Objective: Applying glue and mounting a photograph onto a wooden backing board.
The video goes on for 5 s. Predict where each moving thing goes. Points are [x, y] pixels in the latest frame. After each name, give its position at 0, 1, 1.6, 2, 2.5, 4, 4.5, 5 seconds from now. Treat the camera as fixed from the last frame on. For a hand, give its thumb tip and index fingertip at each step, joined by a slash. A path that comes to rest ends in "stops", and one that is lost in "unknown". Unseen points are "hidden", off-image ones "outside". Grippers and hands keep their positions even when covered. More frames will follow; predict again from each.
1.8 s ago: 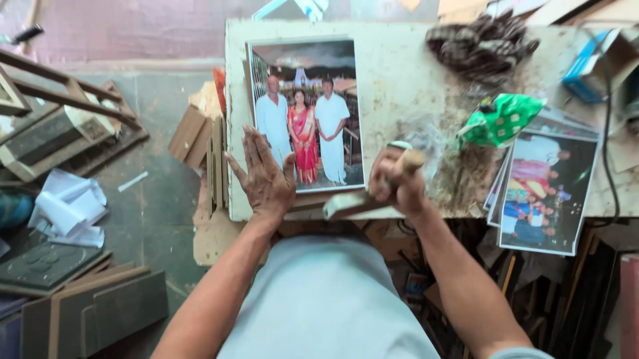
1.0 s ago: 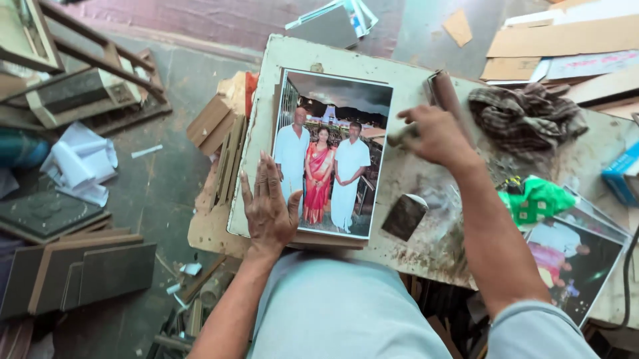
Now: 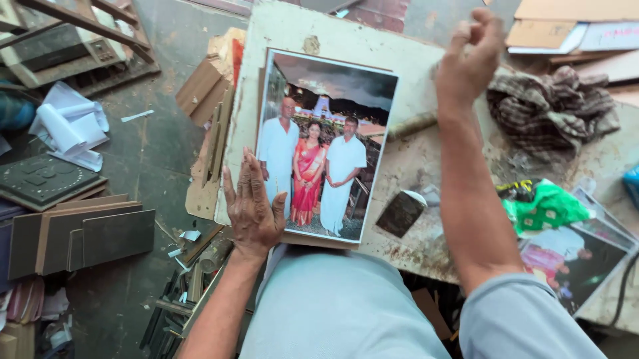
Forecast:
mounted photograph of three people: [324, 147] [321, 142] [318, 144] [307, 156] [301, 146] outside outside outside
brown backing board: hidden hidden hidden hidden hidden [315, 199] [315, 199] [253, 156]
left hand: [283, 191]/[247, 157] [283, 189]/[246, 156] [284, 193]/[243, 160] [250, 197]/[232, 164] [237, 200]/[241, 188] [356, 261]/[364, 220] [263, 216]/[238, 187] [229, 216]/[193, 188]
right hand: [441, 38]/[453, 23] [351, 39]/[368, 53] [306, 228]/[315, 184] [330, 249]/[367, 218] [292, 263]/[335, 243] outside outside/[481, 357] [361, 270]/[365, 254]

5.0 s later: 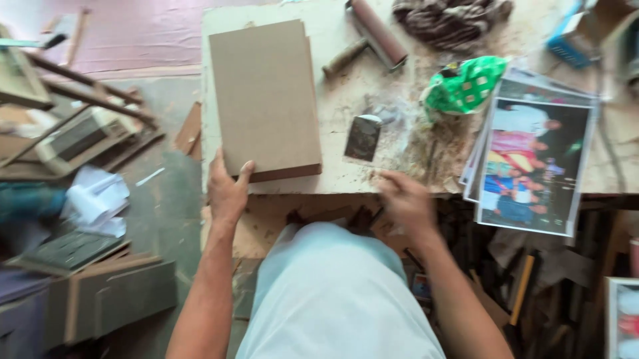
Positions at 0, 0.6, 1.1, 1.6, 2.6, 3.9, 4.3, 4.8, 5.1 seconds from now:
small dark glue scraper: [363, 138] [363, 138] [361, 138] [369, 122] [353, 125] [363, 99] [379, 110] [381, 122] [360, 149]
left hand: [253, 163]/[219, 147] [234, 174]/[201, 151] [378, 160]/[352, 133] [365, 121]/[356, 111] [351, 93]/[355, 91] [258, 101]/[260, 90] [364, 101]/[373, 91] [360, 105]/[370, 100] [361, 103]/[372, 95]
right hand: [384, 185]/[384, 175] [337, 173]/[358, 152] [352, 181]/[363, 147] [370, 147]/[375, 124] [358, 128]/[350, 123] [363, 103]/[362, 94] [387, 122]/[379, 110] [384, 131]/[377, 120] [371, 153]/[357, 139]

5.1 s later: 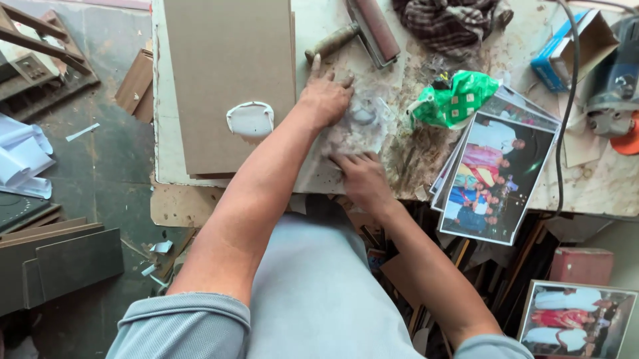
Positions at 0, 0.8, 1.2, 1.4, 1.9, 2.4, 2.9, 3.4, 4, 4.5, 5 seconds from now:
small dark glue scraper: [335, 160] [348, 176] [356, 161] [295, 171] [260, 184] [228, 148] [164, 136] [132, 143] [139, 157] [130, 52] [173, 107]
brown backing board: [232, 82] [232, 82] [232, 82] [232, 82] [242, 86] [238, 78] [243, 81] [247, 99] [249, 73] [252, 87] [274, 98]
left hand: [340, 102]/[352, 92] [345, 101]/[356, 88] [238, 144]/[224, 109] [186, 191]/[155, 177] [182, 197]/[158, 173] [96, 155]/[146, 134] [131, 153]/[168, 129] [123, 165]/[176, 136] [141, 160]/[184, 133] [138, 168]/[177, 143] [159, 169]/[191, 144]
right hand: [347, 165]/[334, 148] [357, 177]/[349, 166] [364, 161]/[360, 154] [306, 169]/[300, 166] [265, 180]/[259, 171] [225, 154]/[230, 147] [167, 140]/[162, 122] [126, 134]/[109, 111] [151, 145]/[142, 143] [147, 75]/[143, 69] [172, 114]/[163, 104]

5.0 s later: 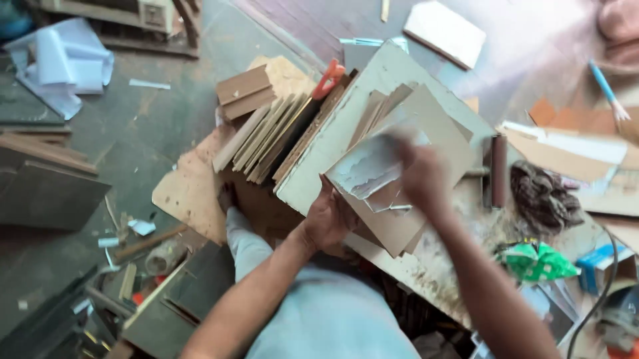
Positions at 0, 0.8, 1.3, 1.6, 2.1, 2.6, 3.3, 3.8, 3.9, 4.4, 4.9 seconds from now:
small dark glue scraper: [396, 143] [403, 161] [355, 194] [408, 161] [365, 211] [376, 232] [342, 208] [382, 207] [420, 151] [392, 187] [383, 219]
brown backing board: [401, 168] [390, 152] [385, 130] [381, 139] [386, 126] [389, 129] [386, 133] [383, 139] [384, 141] [388, 140] [389, 128]
left hand: [319, 167]/[361, 167] [313, 158]/[359, 154] [312, 143]/[358, 148] [319, 149]/[359, 159] [326, 148]/[361, 151] [331, 149]/[367, 149] [314, 155]/[355, 157] [316, 158]/[357, 154] [323, 163]/[359, 155] [333, 162]/[359, 156] [334, 156]/[361, 154]
right hand: [392, 146]/[388, 135] [399, 168]/[396, 152] [374, 201]/[370, 183] [413, 173]/[408, 157] [391, 209]/[378, 196] [403, 229]/[381, 215] [354, 216]/[344, 192] [398, 200]/[388, 190] [418, 174]/[408, 160] [403, 198]/[398, 186] [395, 228]/[386, 217]

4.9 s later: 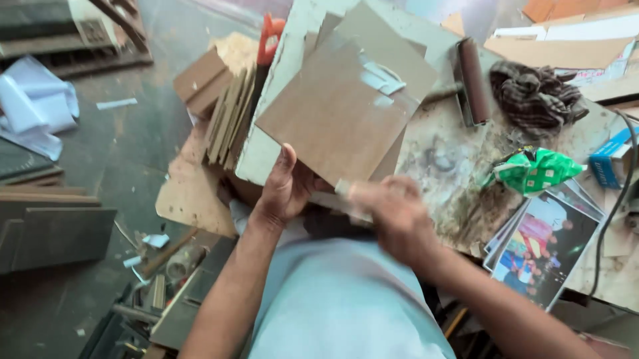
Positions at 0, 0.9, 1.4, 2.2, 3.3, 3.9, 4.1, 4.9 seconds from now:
small dark glue scraper: [351, 199] [379, 154] [365, 184] [366, 172] [447, 70] [433, 145] [455, 167] [368, 218]
brown backing board: [346, 100] [350, 108] [353, 108] [351, 101] [325, 129] [337, 155] [350, 138] [350, 112]
left hand: [285, 149]/[321, 137] [291, 152]/[327, 137] [291, 147]/[324, 133] [293, 147]/[318, 128] [259, 171]/[285, 154] [280, 143]/[319, 137] [314, 143]/[346, 138] [288, 152]/[319, 145]
right hand: [366, 206]/[354, 197] [386, 178]/[373, 165] [371, 211]/[365, 198] [381, 181]/[368, 163] [459, 66]/[451, 65] [445, 144]/[438, 135] [467, 171]/[458, 159] [390, 204]/[372, 199]

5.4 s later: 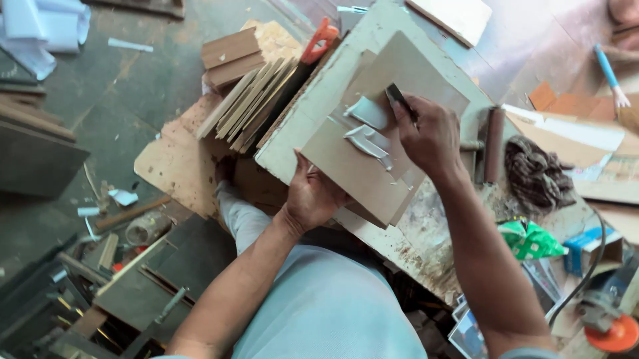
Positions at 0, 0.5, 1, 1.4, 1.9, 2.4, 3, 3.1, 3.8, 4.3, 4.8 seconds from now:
small dark glue scraper: [399, 100] [361, 111] [311, 166] [307, 182] [357, 170] [403, 138] [358, 205] [362, 211] [423, 147] [400, 190] [446, 208]
left hand: [293, 148]/[348, 145] [306, 152]/[357, 148] [314, 155]/[363, 155] [311, 158]/[357, 166] [308, 159]/[360, 158] [305, 152]/[355, 148] [307, 144]/[352, 142] [307, 144]/[350, 139] [318, 151]/[361, 148] [318, 155]/[364, 152] [319, 155]/[358, 147]
right hand: [396, 106]/[395, 95] [378, 134]/[364, 114] [338, 176]/[324, 153] [329, 183]/[316, 161] [361, 173]/[354, 150] [396, 162]/[391, 153] [371, 204]/[369, 186] [383, 200]/[376, 186] [430, 157]/[422, 145] [407, 205]/[408, 183] [439, 218]/[441, 200]

